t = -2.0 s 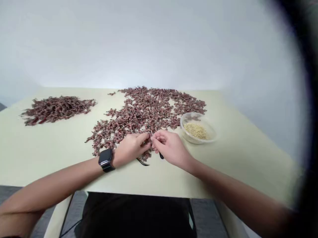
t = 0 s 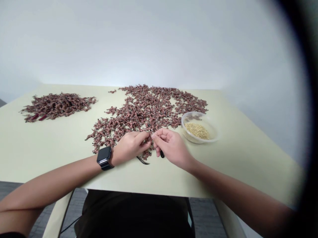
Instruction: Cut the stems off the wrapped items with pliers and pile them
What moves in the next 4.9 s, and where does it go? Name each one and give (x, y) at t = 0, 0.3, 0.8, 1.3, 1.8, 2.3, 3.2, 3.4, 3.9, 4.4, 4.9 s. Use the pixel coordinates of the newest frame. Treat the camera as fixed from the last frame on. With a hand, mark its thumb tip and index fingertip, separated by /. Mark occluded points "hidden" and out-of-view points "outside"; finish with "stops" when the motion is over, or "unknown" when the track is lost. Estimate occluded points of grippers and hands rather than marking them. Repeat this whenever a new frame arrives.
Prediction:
right hand: (151, 135)/(154, 141) (153, 138)/(154, 140) (155, 138)/(155, 141) (155, 139)/(155, 142) (153, 138)/(157, 143) (156, 140)/(156, 141) (153, 137)/(154, 139) (156, 139)/(154, 140) (152, 137)/(155, 142) (158, 139)/(152, 138) (158, 142)/(154, 144)

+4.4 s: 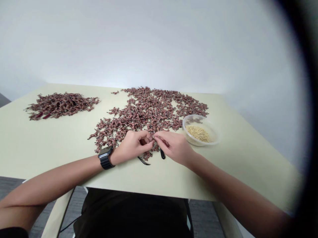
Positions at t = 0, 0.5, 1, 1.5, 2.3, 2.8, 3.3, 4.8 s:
small reddish-brown wrapped item: (153, 138) (153, 139) (153, 141) (153, 141) (153, 139) (153, 138) (152, 139) (146, 130)
left hand: (153, 143)/(149, 146) (152, 145)/(149, 147) (151, 146)/(148, 146) (153, 147)/(150, 148) (152, 143)/(148, 144) (152, 143)/(149, 144) (152, 144)/(149, 145) (146, 126)/(148, 131)
right hand: (159, 141)/(153, 139) (159, 144)/(155, 145) (158, 145)/(156, 148) (159, 143)/(154, 142) (154, 138)/(155, 143) (160, 140)/(154, 138) (156, 142)/(154, 142) (192, 125)/(193, 129)

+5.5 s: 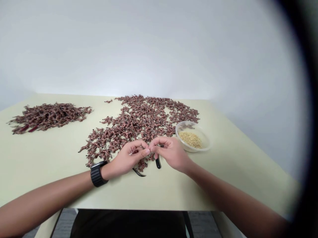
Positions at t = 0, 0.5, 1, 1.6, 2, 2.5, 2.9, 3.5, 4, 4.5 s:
left hand: (151, 150)/(149, 154) (149, 148)/(149, 152) (149, 148)/(147, 154) (148, 147)/(148, 152) (149, 148)/(147, 154) (149, 150)/(148, 155) (143, 139)/(147, 145) (147, 146)/(155, 142) (148, 146)/(152, 143) (148, 149)/(148, 154)
right hand: (150, 147)/(151, 151) (150, 146)/(149, 148) (149, 148)/(150, 150) (152, 148)/(150, 151) (151, 151)/(150, 154) (151, 152)/(157, 159) (150, 152)/(150, 159) (141, 164)/(142, 172) (148, 148)/(147, 155) (148, 149)/(150, 157)

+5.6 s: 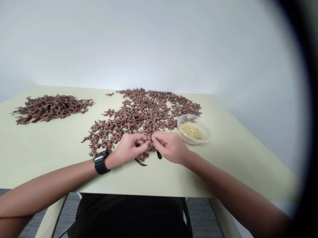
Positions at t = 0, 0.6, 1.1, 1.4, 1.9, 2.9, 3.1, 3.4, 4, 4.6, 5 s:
black-handled cutting pliers: (159, 154) (159, 154) (159, 154) (159, 154) (159, 154) (159, 154) (159, 154) (159, 154) (167, 131) (150, 134) (149, 134)
small reddish-brown wrapped item: (151, 139) (150, 140) (150, 140) (150, 139) (150, 139) (150, 139) (151, 139) (150, 138) (144, 132) (146, 135) (145, 137)
left hand: (151, 144)/(150, 148) (151, 144)/(150, 149) (150, 144)/(150, 148) (148, 143)/(145, 148) (150, 142)/(148, 148) (152, 143)/(150, 149) (151, 143)/(150, 146) (149, 139)/(149, 141) (146, 131)/(144, 130) (152, 140)/(148, 148) (152, 140)/(145, 148)
right hand: (155, 140)/(159, 147) (153, 140)/(156, 143) (154, 140)/(154, 142) (150, 137)/(152, 140) (155, 140)/(150, 140) (155, 140)/(154, 143) (153, 139)/(155, 144) (153, 135)/(159, 143) (169, 129)/(176, 137) (158, 126)/(158, 129) (149, 147)/(153, 125)

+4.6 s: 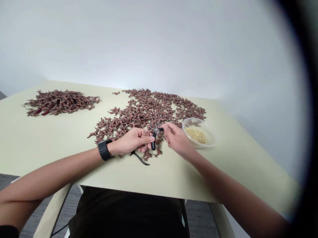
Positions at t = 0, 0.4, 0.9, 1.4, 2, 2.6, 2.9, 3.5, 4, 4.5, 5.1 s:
black-handled cutting pliers: (156, 134) (154, 134) (155, 138) (164, 135) (160, 138) (158, 139) (158, 140) (159, 138) (162, 136) (161, 137) (160, 138)
small reddish-brown wrapped item: (150, 135) (149, 137) (150, 141) (153, 136) (150, 131) stops
left hand: (156, 140)/(151, 148) (156, 140)/(148, 147) (158, 145)/(150, 149) (155, 137)/(156, 136) (151, 135)/(154, 131) (150, 136)/(154, 131) (150, 136)/(155, 132) (150, 136)/(156, 126) (152, 133)/(149, 141) (152, 135)/(146, 143) (152, 135)/(153, 142)
right hand: (163, 127)/(162, 130) (152, 146)/(157, 125) (153, 149)/(155, 134) (159, 136)/(164, 139) (159, 141)/(166, 142) (157, 145)/(164, 146) (157, 146)/(163, 148) (158, 144)/(167, 149) (160, 140)/(167, 142) (160, 143)/(166, 142) (159, 143)/(163, 144)

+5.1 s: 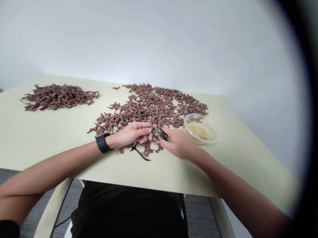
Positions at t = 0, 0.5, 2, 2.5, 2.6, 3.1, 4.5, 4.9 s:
left hand: (154, 131)/(153, 138) (149, 132)/(157, 118) (152, 127)/(156, 130) (149, 133)/(156, 121) (147, 134)/(157, 121) (151, 126)/(152, 131) (151, 127)/(154, 127) (151, 128)/(153, 131)

